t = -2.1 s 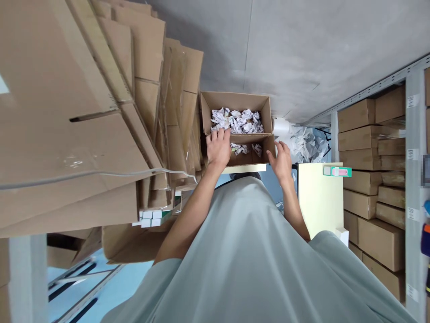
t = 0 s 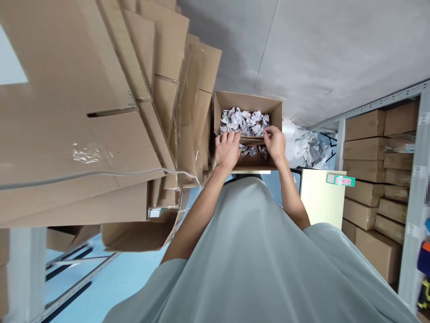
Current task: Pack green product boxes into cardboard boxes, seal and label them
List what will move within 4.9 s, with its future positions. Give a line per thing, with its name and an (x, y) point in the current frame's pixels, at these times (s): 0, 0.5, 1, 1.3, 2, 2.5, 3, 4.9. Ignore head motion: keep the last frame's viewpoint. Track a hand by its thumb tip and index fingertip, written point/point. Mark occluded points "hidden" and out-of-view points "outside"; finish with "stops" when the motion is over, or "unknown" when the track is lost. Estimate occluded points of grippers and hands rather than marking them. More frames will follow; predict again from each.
small cardboard shipping box: (250, 155) (249, 155) (251, 156) (251, 155) (253, 157) (284, 181) (327, 219) (339, 231)
crumpled paper wad: (263, 151) (263, 151) (263, 151) (263, 152) (263, 154) (289, 183) (324, 223) hidden
crumpled paper wad: hidden (235, 112) (239, 113) (261, 153) (243, 161) (287, 187) (338, 222) hidden
left hand: (236, 145)/(241, 133) (235, 146)/(240, 135) (235, 146)/(240, 134) (235, 146)/(241, 133) (235, 154)/(240, 131) (268, 175)/(271, 155) (331, 211)/(342, 202) unknown
right hand: (265, 132)/(262, 132) (238, 117)/(236, 107) (241, 119)/(240, 109) (254, 156)/(256, 142) (284, 160)/(286, 158) (320, 200)/(316, 203) (350, 252)/(342, 251) (369, 236)/(360, 232)

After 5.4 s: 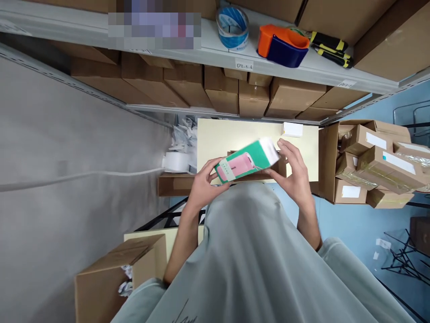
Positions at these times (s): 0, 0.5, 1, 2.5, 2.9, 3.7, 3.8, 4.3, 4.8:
small cardboard shipping box: (259, 169) (259, 169) (260, 165) (258, 163) (258, 162) (264, 166) (261, 168) (221, 207) (168, 298)
green product box: (247, 161) (259, 164) (258, 163) (257, 161) (257, 161) (258, 163) (256, 164) (220, 201) (175, 277)
left hand: (230, 181)/(226, 159) (242, 174)/(250, 158) (243, 168)/(247, 154) (248, 177)/(231, 151) (251, 177)/(230, 151) (241, 174)/(231, 162) (234, 178)/(228, 171) (207, 235)/(195, 231) (178, 313)/(166, 313)
right hand: (269, 167)/(274, 143) (276, 167)/(273, 155) (277, 165)/(273, 156) (277, 157)/(276, 151) (269, 161)/(279, 144) (284, 169)/(288, 174) (284, 168)/(290, 174) (243, 186)/(254, 186) (176, 261)/(192, 247)

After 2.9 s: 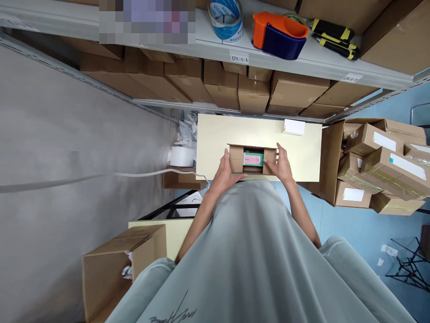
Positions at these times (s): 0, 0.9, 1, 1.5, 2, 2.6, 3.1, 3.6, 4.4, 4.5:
small cardboard shipping box: (253, 160) (259, 165) (257, 166) (213, 204) (160, 286) (133, 316) (148, 286) stops
green product box: (253, 159) (254, 161) (252, 162) (214, 196) (170, 263) (162, 266) stops
crumpled paper wad: hidden hidden hidden hidden hidden hidden hidden hidden (141, 279) (127, 288)
left hand: (246, 175)/(225, 148) (237, 171)/(227, 159) (229, 175)/(223, 167) (199, 229)/(189, 225) (170, 301)/(160, 299) (133, 319)/outside (134, 301)/(130, 299) (135, 297)/(128, 298) (135, 296)/(125, 297) (135, 296)/(124, 298)
right hand: (265, 160)/(277, 142) (280, 168)/(285, 174) (280, 167)/(287, 173) (236, 184)/(248, 184) (168, 252)/(185, 240) (104, 298)/(114, 276) (131, 271)/(120, 265) unknown

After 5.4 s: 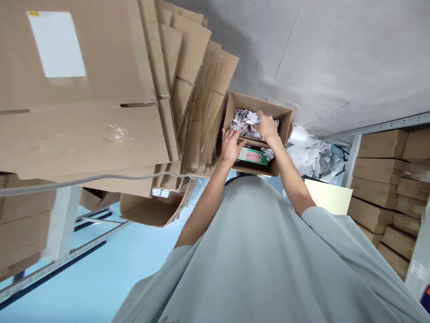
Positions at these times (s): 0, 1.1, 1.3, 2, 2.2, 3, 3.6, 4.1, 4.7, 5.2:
small cardboard shipping box: (254, 159) (253, 158) (252, 159) (253, 159) (253, 161) (250, 163) (262, 179) (313, 218) (339, 260) (335, 257)
green product box: (253, 156) (253, 156) (253, 156) (253, 156) (253, 156) (253, 156) (258, 175) (297, 204) (327, 244) (330, 249)
crumpled paper wad: (269, 154) (269, 154) (269, 154) (269, 154) (269, 154) (269, 154) (278, 181) (316, 221) (334, 265) hidden
crumpled paper wad: (254, 118) (256, 153) (256, 153) (256, 153) (256, 153) (256, 153) (264, 174) (304, 206) (330, 248) (331, 250)
crumpled paper wad: hidden hidden hidden hidden hidden (235, 162) (243, 177) (293, 202) (328, 239) hidden
left hand: (244, 141)/(244, 131) (243, 141)/(243, 131) (243, 142)/(243, 131) (244, 142)/(244, 132) (243, 143)/(244, 133) (234, 147)/(230, 129) (234, 169)/(232, 169) (291, 195)/(289, 195) (329, 234)/(327, 230) (315, 241)/(323, 234)
right hand: (255, 126)/(257, 115) (246, 131)/(245, 121) (245, 133)/(242, 126) (250, 137)/(251, 131) unknown

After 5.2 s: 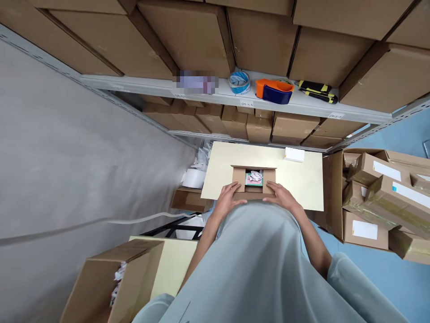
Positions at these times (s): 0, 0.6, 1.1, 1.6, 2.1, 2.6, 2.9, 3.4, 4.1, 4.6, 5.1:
orange and blue tape dispenser: (274, 91) (274, 91) (274, 91) (274, 91) (267, 89) (270, 113) (265, 169) (262, 188) (263, 193) (264, 201) (262, 206)
left hand: (246, 198)/(242, 185) (238, 185)/(237, 171) (241, 177)/(240, 173) (239, 173)/(239, 172) (258, 97)/(257, 102) (255, 122)/(254, 113) (245, 166)/(246, 160) (242, 195)/(243, 187) (243, 202)/(247, 197) (245, 209)/(247, 202) (242, 210)/(243, 209)
right hand: (262, 199)/(264, 185) (272, 182)/(273, 173) (271, 179)/(271, 174) (268, 175)/(268, 173) (265, 94)/(275, 88) (268, 122)/(272, 122) (265, 178)/(271, 175) (263, 195)/(267, 192) (266, 200)/(268, 197) (268, 209)/(271, 206) (268, 212)/(271, 209)

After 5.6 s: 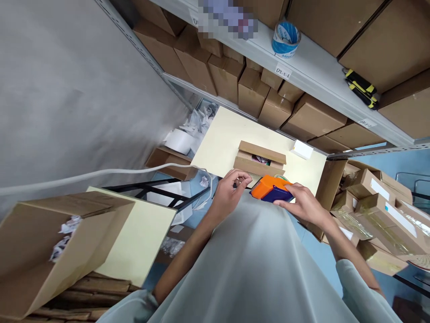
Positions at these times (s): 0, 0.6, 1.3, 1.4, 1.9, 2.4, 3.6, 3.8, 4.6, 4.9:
orange and blue tape dispenser: (272, 189) (273, 163) (269, 162) (268, 161) (267, 164) (268, 159) (263, 161) (263, 162) (265, 161) (287, 166)
left hand: (250, 178)/(249, 183) (229, 147)/(226, 151) (223, 151)/(223, 154) (225, 152)/(224, 155) (225, 154)/(224, 156) (220, 150)/(221, 152) (239, 156)/(237, 157) (238, 158)/(237, 156) (256, 172)/(246, 145) (256, 169)/(244, 144)
right hand: (274, 202)/(282, 200) (269, 166)/(278, 169) (262, 164)/(274, 167) (261, 165)/(272, 168) (259, 167)/(272, 170) (258, 163)/(273, 165) (255, 164)/(267, 166) (254, 165)/(266, 167) (261, 165)/(269, 167) (289, 170)/(293, 173)

